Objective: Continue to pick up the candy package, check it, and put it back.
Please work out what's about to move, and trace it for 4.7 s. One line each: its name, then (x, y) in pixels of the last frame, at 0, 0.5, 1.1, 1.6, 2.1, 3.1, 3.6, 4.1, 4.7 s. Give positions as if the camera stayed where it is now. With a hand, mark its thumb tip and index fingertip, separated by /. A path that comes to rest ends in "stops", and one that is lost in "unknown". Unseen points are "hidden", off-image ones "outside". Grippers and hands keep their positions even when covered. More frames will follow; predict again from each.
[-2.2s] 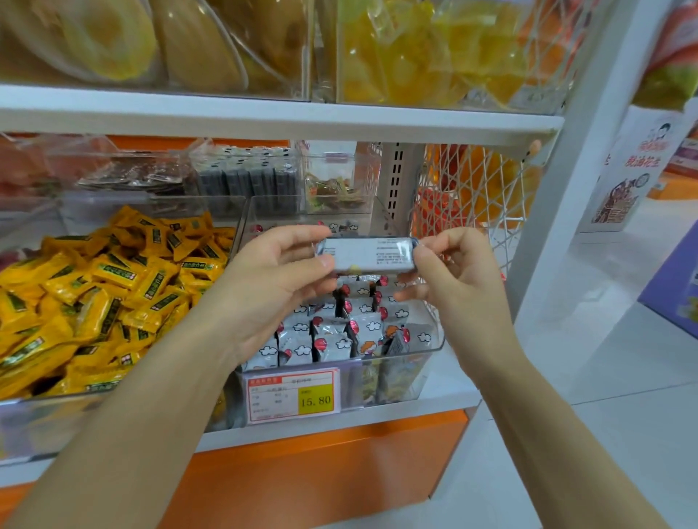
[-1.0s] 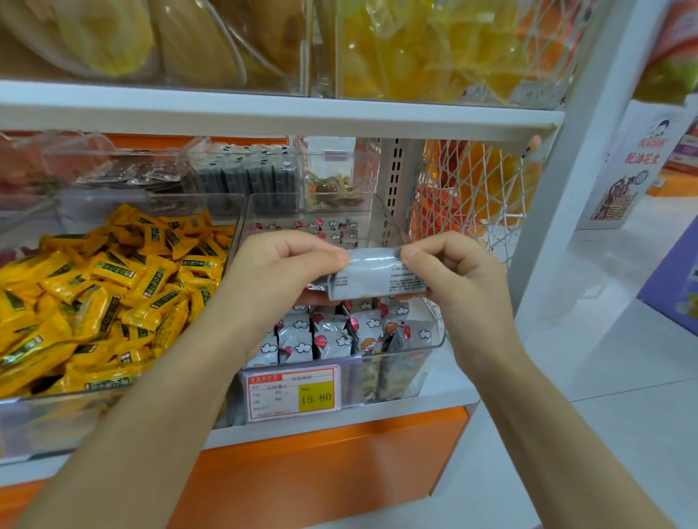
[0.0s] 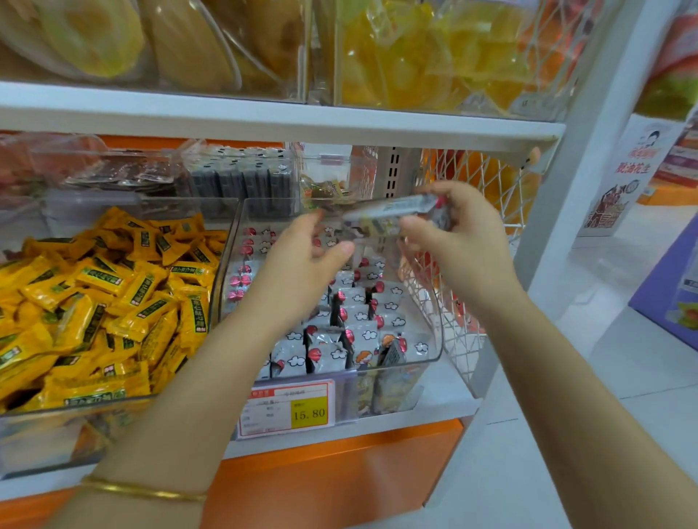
white cartoon-printed candy packet: (384, 214) (363, 251) hidden hidden hidden hidden hidden hidden hidden
white cartoon-printed candy packet: hidden hidden hidden (350, 222) (363, 244) (371, 236) (378, 244) (380, 250) (375, 264)
left hand: (350, 239)/(327, 201) (337, 268)/(332, 245) (331, 261)/(328, 241) (322, 250)/(325, 231) (305, 236)/(306, 227) (327, 242)/(323, 251) (332, 249)/(342, 250) (332, 235)/(345, 230) (339, 266)/(347, 229)
right hand: (400, 219)/(412, 193) (368, 247)/(357, 243) (352, 208)/(346, 215) (354, 192)/(369, 198) (411, 239)/(414, 244) (433, 245)/(430, 245) (435, 246)/(435, 235) (428, 241)/(436, 245) (405, 256)/(406, 232)

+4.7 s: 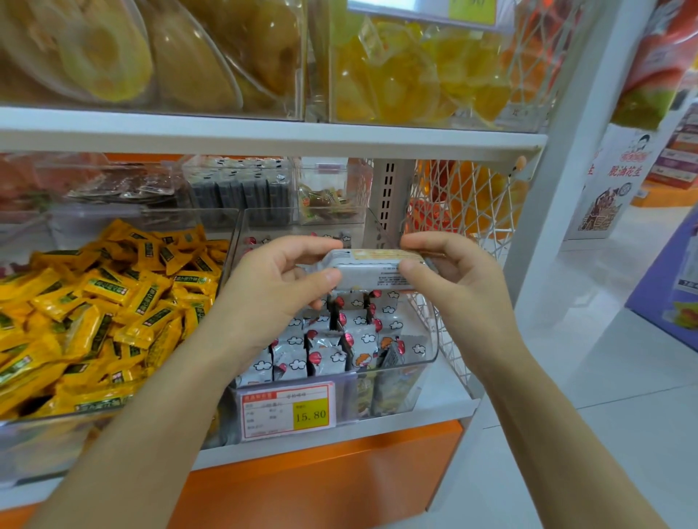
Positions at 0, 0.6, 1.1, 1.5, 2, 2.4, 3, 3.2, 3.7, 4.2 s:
white cartoon-printed candy packet: (371, 269) (370, 286) (383, 275) (381, 246) (355, 246) (350, 261) hidden hidden hidden hidden
white cartoon-printed candy packet: hidden hidden hidden hidden hidden hidden (344, 249) (343, 243) (368, 237) (364, 247)
left hand: (337, 272)/(344, 237) (344, 261)/(334, 277) (358, 265)/(354, 255) (361, 260)/(353, 230) (355, 287)/(333, 259) (354, 285)/(332, 264) (344, 281)/(326, 267) (340, 280)/(323, 269) (324, 249)/(305, 211) (311, 229)/(322, 248)
right hand: (400, 262)/(400, 239) (393, 258)/(392, 269) (410, 249)/(401, 268) (405, 248)/(411, 221) (355, 243)/(355, 227) (357, 246)/(341, 245) (345, 231)/(347, 231) (337, 230)/(350, 230) (405, 212)/(408, 219) (410, 234)/(407, 241)

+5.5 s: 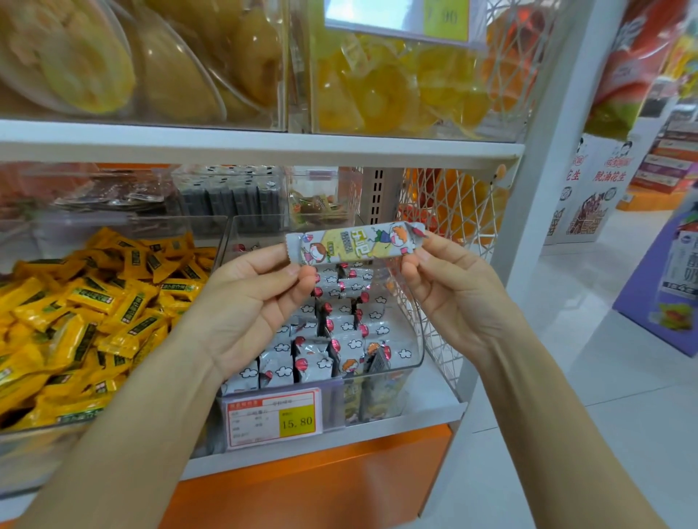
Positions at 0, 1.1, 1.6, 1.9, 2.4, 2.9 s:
white cartoon-printed candy packet: (356, 243) (350, 272) (356, 287) (357, 286) (363, 259) (402, 224)
left hand: (303, 270)/(315, 244) (320, 272)/(325, 241) (329, 265)/(316, 284) (327, 261)/(319, 280) (335, 260)/(344, 261) (357, 249)/(344, 246)
right hand: (412, 256)/(399, 237) (384, 256)/(385, 253) (377, 255)/(380, 269) (381, 252)/(380, 264) (379, 262)/(386, 219) (411, 229)/(426, 211)

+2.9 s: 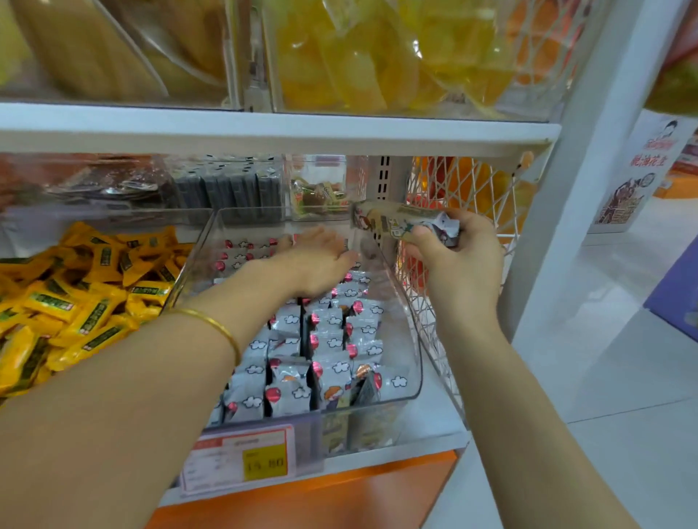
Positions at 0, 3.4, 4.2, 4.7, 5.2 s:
left hand: (355, 248)/(342, 242) (328, 304)/(317, 275) (325, 306)/(315, 271) (321, 309)/(319, 277) (320, 317)/(313, 283)
right hand: (414, 228)/(433, 207) (309, 218)/(329, 237) (309, 236)/(344, 258) unknown

